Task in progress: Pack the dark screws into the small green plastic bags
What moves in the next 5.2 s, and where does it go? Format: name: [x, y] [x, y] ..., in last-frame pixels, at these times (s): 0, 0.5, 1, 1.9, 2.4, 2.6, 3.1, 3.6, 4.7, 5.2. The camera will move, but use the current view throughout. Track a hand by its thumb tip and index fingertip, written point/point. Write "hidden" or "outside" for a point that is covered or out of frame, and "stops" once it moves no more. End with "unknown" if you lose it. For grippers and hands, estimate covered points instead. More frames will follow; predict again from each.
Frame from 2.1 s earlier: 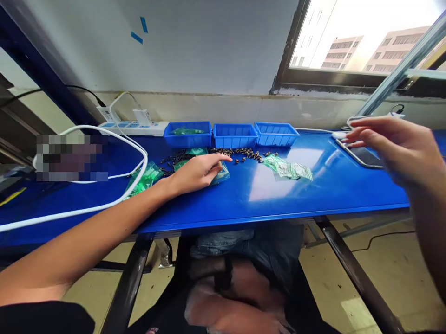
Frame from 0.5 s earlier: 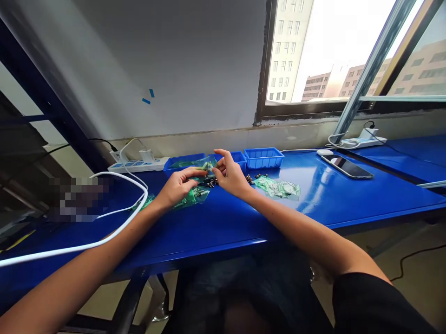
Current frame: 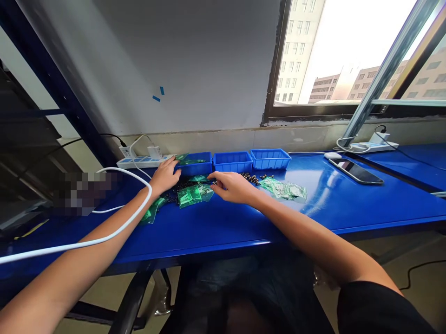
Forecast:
left hand: [179, 168]/[180, 162] [179, 163]/[179, 157] [191, 171]/[185, 161] [210, 193]/[218, 182] [210, 196]/[215, 189] [208, 198]/[214, 189] [209, 199]/[216, 191] [210, 199]/[216, 192] [212, 194]/[212, 197] [213, 193]/[212, 198]
right hand: [211, 187]/[207, 179] [210, 191]/[206, 187] [210, 196]/[206, 191] [227, 172]/[222, 173] [227, 183]/[219, 181] [227, 191]/[214, 188] [228, 188]/[224, 187] [226, 188]/[224, 189] [216, 192]/[216, 191] [217, 194]/[214, 194]

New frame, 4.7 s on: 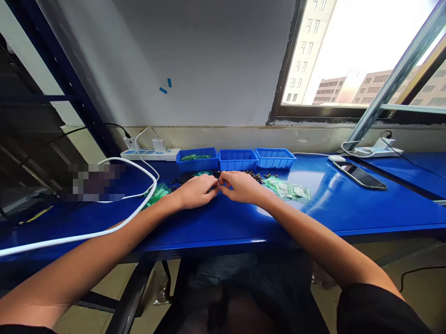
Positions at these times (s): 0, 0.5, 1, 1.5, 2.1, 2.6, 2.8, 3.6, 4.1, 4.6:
small green plastic bag with screws: [195, 157] [195, 157] [195, 157] hidden hidden [181, 160] [181, 159] [174, 161] [181, 160] [181, 160]
blue plastic bin: [197, 160] [197, 160] [197, 160] [199, 159] [189, 162] [189, 162] [189, 162] [183, 164] stops
blue plastic bin: [238, 160] [238, 160] [238, 160] [238, 160] [231, 161] stops
small dark screw: [219, 186] [218, 187] [218, 184] hidden hidden hidden hidden [210, 164] [239, 214] hidden
left hand: [217, 190]/[216, 193] [218, 189]/[216, 194] [216, 187]/[214, 194] [203, 164]/[203, 169] [195, 167]/[194, 173] [207, 166]/[208, 170] [211, 165]/[212, 169] [207, 165]/[210, 165] [235, 218]/[234, 223] [228, 204]/[227, 210]
right hand: [221, 188]/[221, 187] [222, 190]/[218, 190] [219, 186]/[219, 181] [245, 159]/[251, 150] [244, 163]/[246, 158] [242, 165]/[243, 160] [240, 166]/[242, 162] [238, 160]/[240, 158] [214, 189]/[210, 186] [219, 184]/[214, 182]

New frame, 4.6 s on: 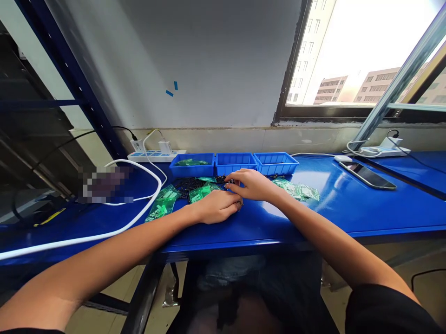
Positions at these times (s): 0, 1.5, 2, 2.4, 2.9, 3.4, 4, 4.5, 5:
bunch of green plastic bags: [201, 192] hidden hidden hidden [181, 190] stops
small dark screw: hidden hidden [248, 237] [242, 211] [213, 183] [226, 179] [231, 180] stops
left hand: [237, 206]/[236, 212] [227, 188]/[229, 194] [239, 229]/[242, 236] [234, 214]/[239, 219] [214, 185]/[222, 189] [223, 182]/[223, 193] [231, 184]/[222, 195] stops

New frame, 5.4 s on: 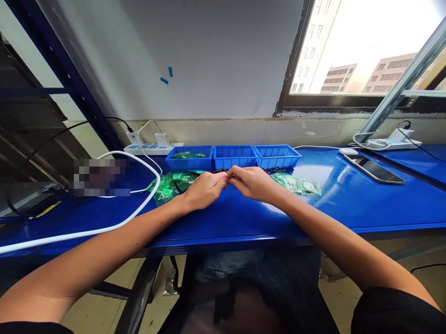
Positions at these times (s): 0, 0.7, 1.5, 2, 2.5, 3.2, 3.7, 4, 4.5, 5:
left hand: [229, 176]/[223, 189] [232, 182]/[227, 190] [232, 181]/[228, 189] [233, 180]/[226, 190] [234, 182]/[229, 192] [230, 182]/[226, 191] [231, 181]/[233, 188] [230, 181]/[237, 178] [228, 183]/[233, 173] [230, 182]/[236, 173]
right hand: [230, 181]/[229, 180] [230, 177]/[232, 179] [230, 177]/[235, 181] [229, 175]/[237, 183] [227, 176]/[237, 185] [231, 180]/[236, 186] [231, 183]/[233, 187] [231, 184]/[231, 186] [232, 183]/[233, 187] [232, 182]/[236, 188]

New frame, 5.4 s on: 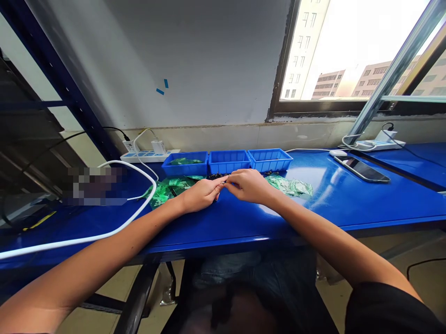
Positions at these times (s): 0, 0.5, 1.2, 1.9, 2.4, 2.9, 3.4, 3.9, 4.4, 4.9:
left hand: [224, 186]/[228, 190] [225, 189]/[231, 193] [225, 186]/[217, 198] [223, 190]/[215, 201] [224, 190]/[215, 200] [223, 189]/[214, 201] [223, 189]/[214, 201] [223, 187]/[215, 200] [223, 188]/[216, 200] [222, 188]/[222, 198]

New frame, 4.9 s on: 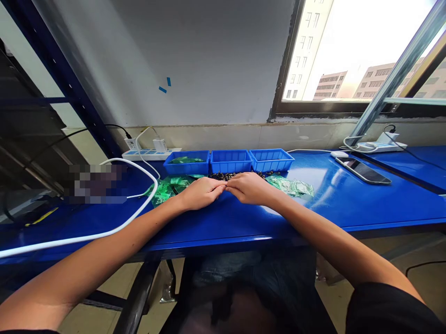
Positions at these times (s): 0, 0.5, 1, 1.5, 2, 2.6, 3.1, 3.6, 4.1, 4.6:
left hand: [224, 188]/[224, 198] [225, 185]/[222, 202] [225, 185]/[219, 202] [223, 186]/[219, 199] [224, 183]/[226, 187] [225, 184]/[221, 194] [224, 183]/[226, 188] [224, 185]/[226, 190] [224, 181]/[226, 181] [223, 178]/[223, 178]

